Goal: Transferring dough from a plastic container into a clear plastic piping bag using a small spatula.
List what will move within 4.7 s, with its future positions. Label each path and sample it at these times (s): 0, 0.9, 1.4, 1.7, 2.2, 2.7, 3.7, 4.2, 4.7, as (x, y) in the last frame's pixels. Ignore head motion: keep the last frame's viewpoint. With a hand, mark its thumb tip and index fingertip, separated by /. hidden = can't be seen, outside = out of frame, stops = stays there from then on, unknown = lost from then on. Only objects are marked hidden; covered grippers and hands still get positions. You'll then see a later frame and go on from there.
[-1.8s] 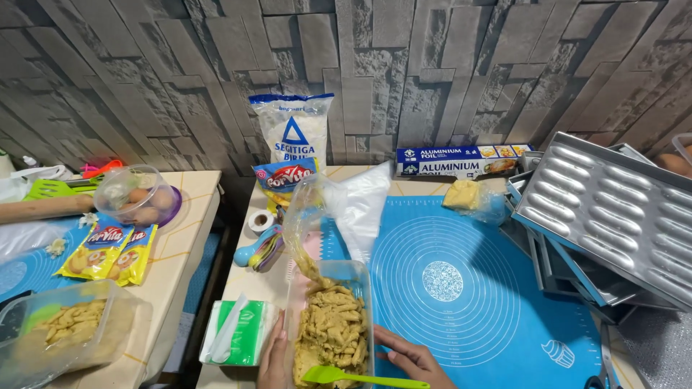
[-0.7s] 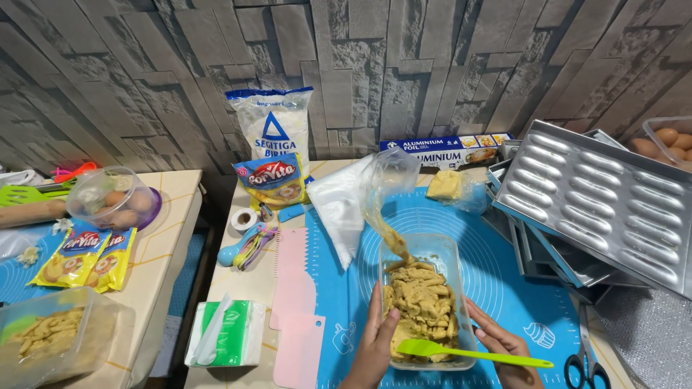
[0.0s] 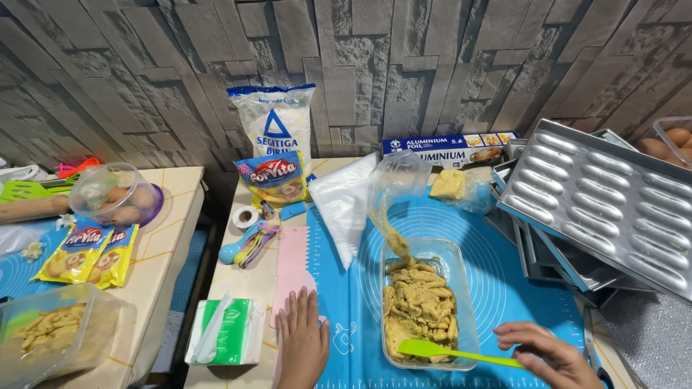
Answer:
small green spatula: (463, 354) (445, 292) (420, 318) (425, 324) (448, 355) (422, 341) (466, 346) (452, 348) (424, 329)
left hand: (325, 320)/(313, 291) (388, 289)/(380, 263) stops
right hand: (519, 355)/(498, 340) (484, 313)/(457, 293) (456, 344)/(430, 320) (460, 336)/(439, 322) (493, 356)/(458, 354) (453, 358)/(431, 337) (508, 342)/(499, 355) (500, 343)/(460, 344) (461, 348)/(435, 322)

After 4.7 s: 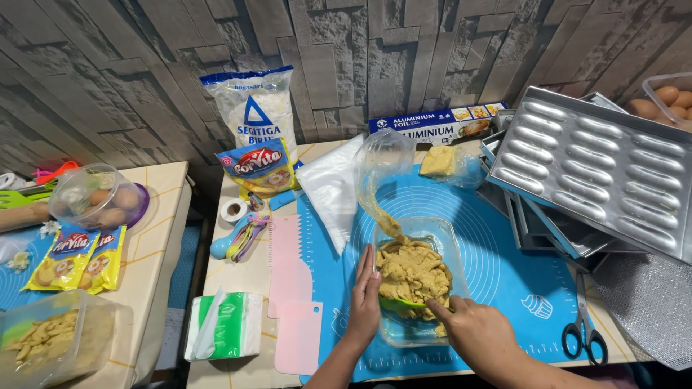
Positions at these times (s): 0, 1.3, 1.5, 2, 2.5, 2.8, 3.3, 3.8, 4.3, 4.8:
small green spatula: (419, 307) (415, 312) (418, 323) (438, 284) (417, 306) (421, 329) (440, 315) (437, 266) (405, 260) (413, 295)
left hand: (377, 271)/(371, 246) (376, 272)/(371, 246) (376, 272)/(370, 245) (376, 272)/(371, 246) (376, 271)/(371, 246) (376, 272)/(371, 246) (379, 272)/(372, 246) (397, 225)/(374, 207) (394, 221)/(389, 224) (396, 218)/(396, 229)
right hand: (456, 323)/(430, 299) (452, 317)/(427, 310) (456, 321)/(431, 323) (477, 289)/(452, 279) (471, 317)/(425, 304) (472, 325)/(449, 339) (461, 312)/(447, 311) (484, 281)/(447, 263) (434, 270)/(433, 273) (453, 310)/(420, 296)

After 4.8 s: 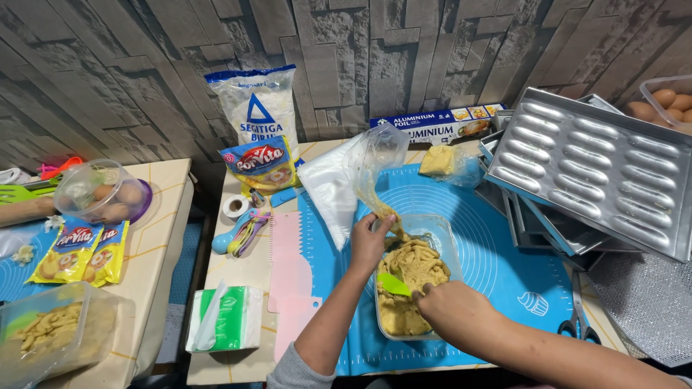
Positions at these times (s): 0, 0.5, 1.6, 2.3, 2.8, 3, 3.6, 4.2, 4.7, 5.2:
small green spatula: (409, 291) (433, 300) (430, 302) (412, 295) (429, 271) (466, 302) (430, 327) (410, 301) (416, 266) (426, 263)
left hand: (394, 215)/(394, 226) (393, 217)/(395, 220) (392, 216)/(392, 227) (392, 216)/(393, 225) (391, 216)/(393, 224) (391, 216)/(376, 237) (387, 216)/(370, 237) (386, 217)/(370, 237) (386, 218)/(371, 237) (386, 218)/(379, 238)
right hand: (448, 306)/(416, 292) (479, 292)/(457, 294) (495, 314)/(448, 298) (447, 323)/(422, 291) (453, 280)/(436, 267) (490, 297)/(479, 301) (468, 338)/(437, 326) (448, 321)/(423, 300) (455, 288)/(430, 268) (460, 286)/(441, 262)

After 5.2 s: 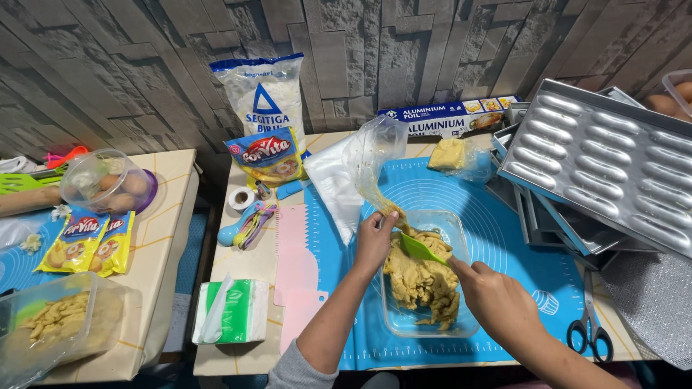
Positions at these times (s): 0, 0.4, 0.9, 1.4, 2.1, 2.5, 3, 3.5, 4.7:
small green spatula: (436, 258) (421, 265) (428, 318) (465, 259) (419, 239) (411, 257) (411, 282) (423, 304) (424, 266)
clear piping bag smeared with dough: (375, 165) (375, 164) (375, 164) (380, 161) (363, 158) (376, 160) (378, 160) (377, 160) (368, 159)
left hand: (395, 212)/(388, 232) (395, 211)/(377, 231) (395, 210)/(378, 230) (401, 210)/(402, 207) (378, 209)/(378, 194) (383, 213)/(377, 198) (386, 207)/(384, 192) (385, 207)/(383, 195) (382, 208)/(386, 224)
right hand: (471, 282)/(451, 258) (465, 286)/(429, 262) (458, 308)/(464, 324) (510, 270)/(480, 257) (445, 247)/(446, 252) (431, 261)/(440, 275) (458, 286)/(451, 299) (458, 311)/(455, 323) (455, 277)/(457, 289)

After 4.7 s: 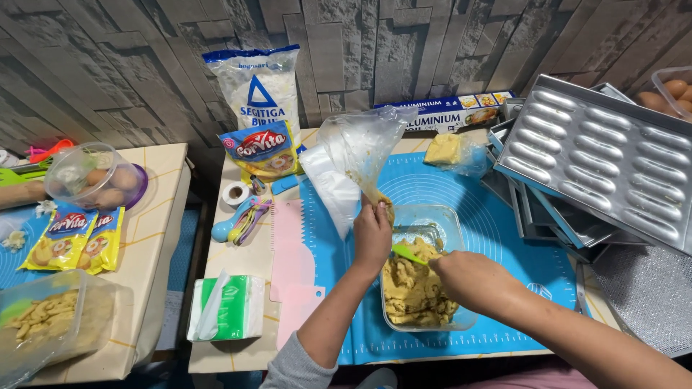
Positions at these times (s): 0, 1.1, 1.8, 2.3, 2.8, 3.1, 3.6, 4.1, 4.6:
small green spatula: (421, 261) (425, 290) (421, 251) (419, 271) (432, 263) (449, 310) (436, 274) (432, 249) (446, 257)
right hand: (452, 272)/(454, 284) (474, 283)/(445, 285) (449, 253)/(439, 249) (470, 292)/(441, 278) (454, 265)/(444, 258) (492, 301)/(482, 316) (473, 274)/(461, 276) (456, 244)/(451, 245) (472, 257)/(469, 258)

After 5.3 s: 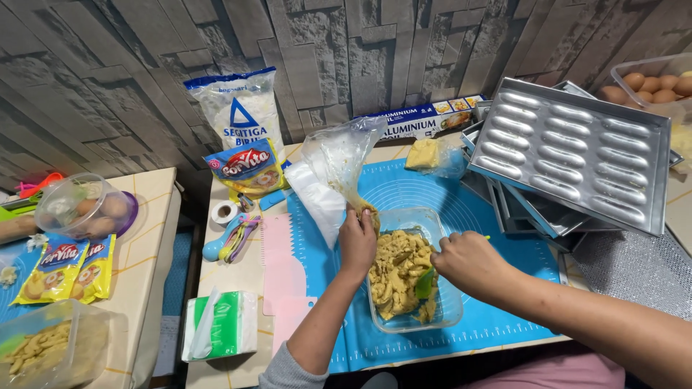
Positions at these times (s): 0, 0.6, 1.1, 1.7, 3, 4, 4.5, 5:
small green spatula: (431, 274) (422, 243) (443, 294) (411, 299) (432, 234) (431, 252) (430, 263) (427, 249)
left hand: (363, 209)/(367, 222) (363, 207)/(365, 223) (363, 211)/(363, 212) (363, 212)/(348, 201) (361, 212)/(350, 208) (359, 212)/(343, 206) stops
right hand: (457, 258)/(453, 262) (453, 235)/(444, 240) (471, 277)/(465, 291) (446, 300)/(428, 295) (444, 244)/(450, 241) (448, 255)/(443, 253) (457, 273)/(445, 269) (451, 248)/(446, 252)

